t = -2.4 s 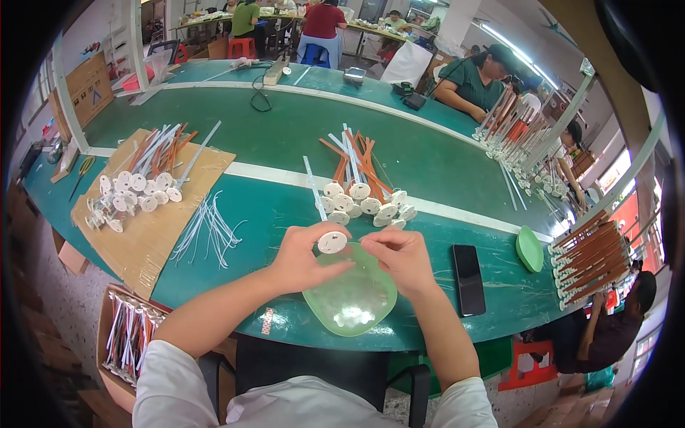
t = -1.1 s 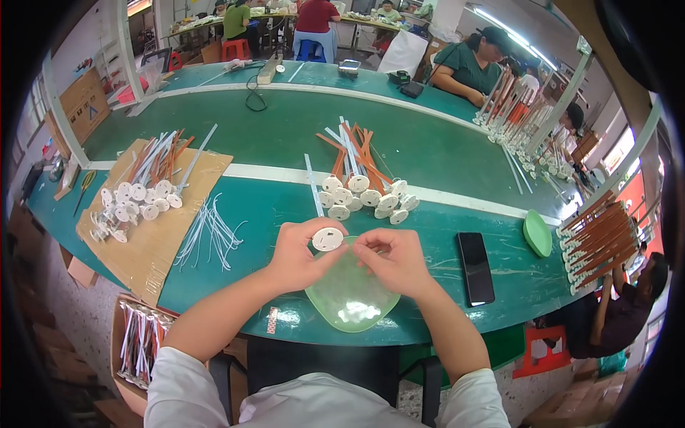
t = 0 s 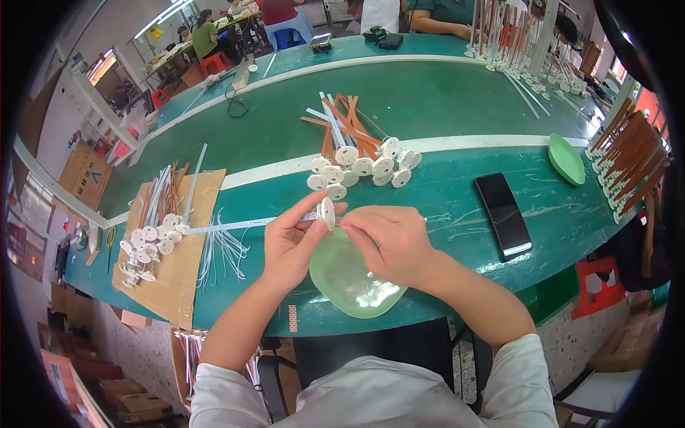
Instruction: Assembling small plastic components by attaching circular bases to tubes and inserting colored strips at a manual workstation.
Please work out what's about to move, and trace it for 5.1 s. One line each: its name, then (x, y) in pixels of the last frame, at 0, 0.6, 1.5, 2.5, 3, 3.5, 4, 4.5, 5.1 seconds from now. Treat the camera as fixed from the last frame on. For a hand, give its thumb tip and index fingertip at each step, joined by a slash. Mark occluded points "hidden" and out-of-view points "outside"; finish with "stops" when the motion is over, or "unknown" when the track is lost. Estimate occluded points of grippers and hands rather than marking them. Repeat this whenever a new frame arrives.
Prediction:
LED strip with round white base: hidden hidden hidden (339, 131) (299, 149) (326, 159) (305, 154) (287, 172) (293, 172)
LED strip with round white base: hidden hidden hidden hidden (318, 145) (341, 146) stops
left hand: (324, 223)/(327, 188) (335, 243)/(341, 209) (137, 238)/(137, 231) (350, 159)/(347, 144) (344, 211)/(345, 184) (352, 230)/(359, 204) (346, 219)/(348, 198) (333, 203)/(332, 192) (338, 205)/(337, 193)
right hand: (349, 228)/(348, 225) (349, 238)/(343, 235) (348, 242)/(347, 239) (342, 263)/(341, 261) (349, 213)/(350, 198) (358, 222)/(361, 213) (352, 221)/(354, 203) (357, 272)/(353, 266) (358, 223)/(349, 209)

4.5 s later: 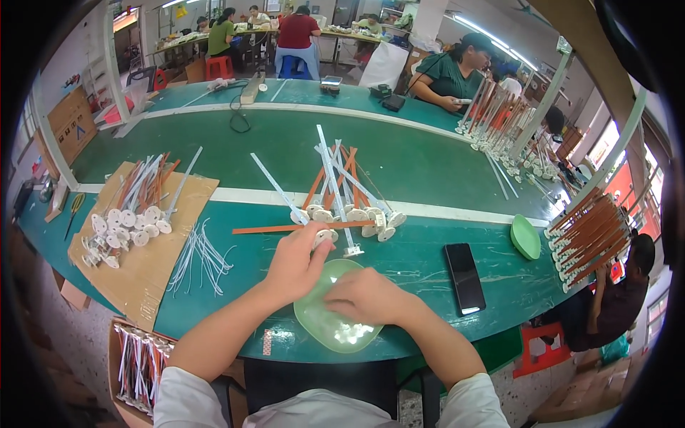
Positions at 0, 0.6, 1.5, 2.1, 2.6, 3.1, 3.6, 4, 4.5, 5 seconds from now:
LED strip with round white base: (291, 203) (301, 206) (310, 210) (319, 206) (284, 220) (277, 227) (250, 159) (125, 164) hidden hidden
LED strip with round white base: (300, 227) (300, 227) (300, 227) (300, 227) (300, 227) (300, 227) (300, 227) (300, 227) (323, 220) (397, 187)
left hand: (327, 242)/(327, 232) (335, 245)/(335, 234) (339, 255)/(331, 247) (352, 291)/(358, 250) (343, 257)/(360, 224) (345, 265)/(361, 237) (275, 186)/(277, 201) (135, 187)/(127, 180) (298, 220)/(291, 206) (333, 266)/(340, 245)
right hand: (334, 308)/(330, 302) (347, 265)/(342, 251) (355, 258)/(355, 251) (368, 252)/(371, 248) (359, 262)/(360, 260) (356, 265)/(357, 260) (344, 264)/(345, 259) (339, 262)/(342, 260) (371, 227)/(370, 215) (361, 242)/(359, 238)

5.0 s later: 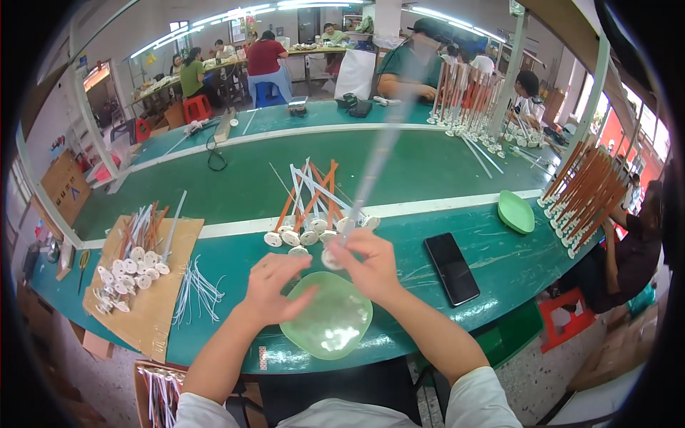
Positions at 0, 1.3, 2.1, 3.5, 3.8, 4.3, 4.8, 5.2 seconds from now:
LED strip with round white base: (364, 193) (302, 225) (278, 223) (289, 228) (289, 229) (269, 231) (262, 236) (256, 228)
left hand: (308, 280)/(307, 260) (315, 281)/(317, 259) (302, 259)/(301, 247) (312, 268)/(311, 256) (312, 267)/(310, 255) (308, 275)/(299, 227) (315, 281)/(306, 236) (308, 276)/(302, 234)
right hand: (332, 253)/(330, 250) (321, 273)/(319, 265) (323, 309)/(325, 296) (323, 308)/(315, 303) (323, 301)/(314, 295) (327, 268)/(324, 259) (319, 276)/(320, 271) (316, 275)/(308, 270)

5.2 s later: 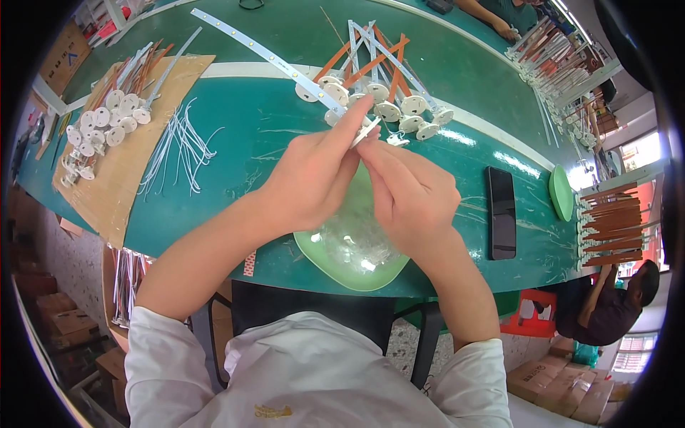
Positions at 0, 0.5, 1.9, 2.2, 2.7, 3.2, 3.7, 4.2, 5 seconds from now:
LED strip with round white base: (289, 72) (302, 86) (280, 64) (252, 33) (103, 71) hidden hidden hidden hidden
LED strip with round white base: (385, 88) (385, 88) (385, 88) (385, 88) (385, 88) (385, 88) (385, 88) (368, 91) (359, 80)
left hand: (351, 155)/(372, 93) (356, 158)/(371, 95) (337, 137)/(347, 104) (289, 88)/(300, 62) (109, 101)/(111, 98) (180, 67)/(190, 41) (324, 117)/(347, 85) (337, 132)/(352, 99) (353, 168)/(379, 119)
right hand: (370, 158)/(364, 146) (375, 153)/(379, 139) (377, 142)/(380, 136) (387, 128)/(390, 128) (366, 151)/(373, 151) (352, 170)/(360, 170) (366, 155)/(373, 152) (369, 151)/(381, 132) (376, 162)/(379, 135)

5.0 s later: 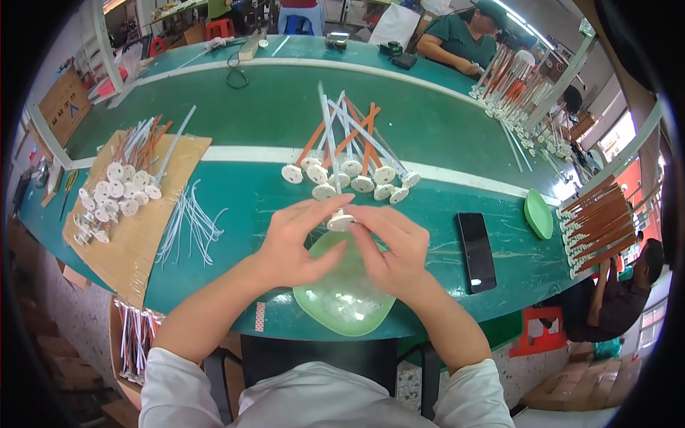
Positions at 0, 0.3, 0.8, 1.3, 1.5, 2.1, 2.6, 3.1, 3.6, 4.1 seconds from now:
LED strip with round white base: (333, 163) (330, 168) (321, 177) (293, 150) (300, 155) (306, 162) (322, 166) (318, 162) (314, 164) (273, 181)
left hand: (335, 238)/(350, 197) (338, 249)/(355, 215) (340, 246)/(351, 217) (326, 209)/(324, 199) (329, 218)/(326, 208) (333, 221)/(327, 213) (340, 230)/(336, 213) (340, 227)/(333, 214) (341, 220)/(332, 205) (339, 222)/(349, 183)
right hand: (353, 231)/(352, 209) (343, 242)/(340, 228) (347, 235)/(339, 223) (358, 226)/(356, 216) (344, 250)/(344, 244) (338, 259)/(337, 253) (354, 225)/(362, 215) (351, 222)/(359, 211) (353, 223)/(348, 216) (362, 220)/(361, 216)

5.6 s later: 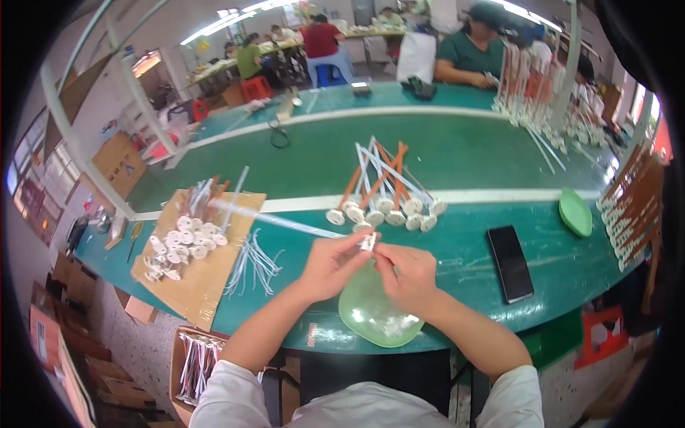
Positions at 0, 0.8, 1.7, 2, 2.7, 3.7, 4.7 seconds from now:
LED strip with round white base: (294, 225) (176, 215) hidden hidden hidden hidden hidden
LED strip with round white base: (349, 189) (349, 189) (318, 183) (330, 167) (369, 212) (333, 213) (339, 219)
left hand: (366, 256)/(374, 228) (166, 227)/(162, 212) (300, 213)/(303, 196) (309, 203)/(316, 195) (380, 275)/(386, 246) (368, 249)/(363, 239) (372, 261)/(371, 241)
right hand: (376, 258)/(374, 253) (385, 252)/(387, 246) (370, 268)/(372, 260) (368, 263)/(372, 254) (376, 264)/(373, 256) (365, 281)/(374, 240) (381, 314)/(371, 297)

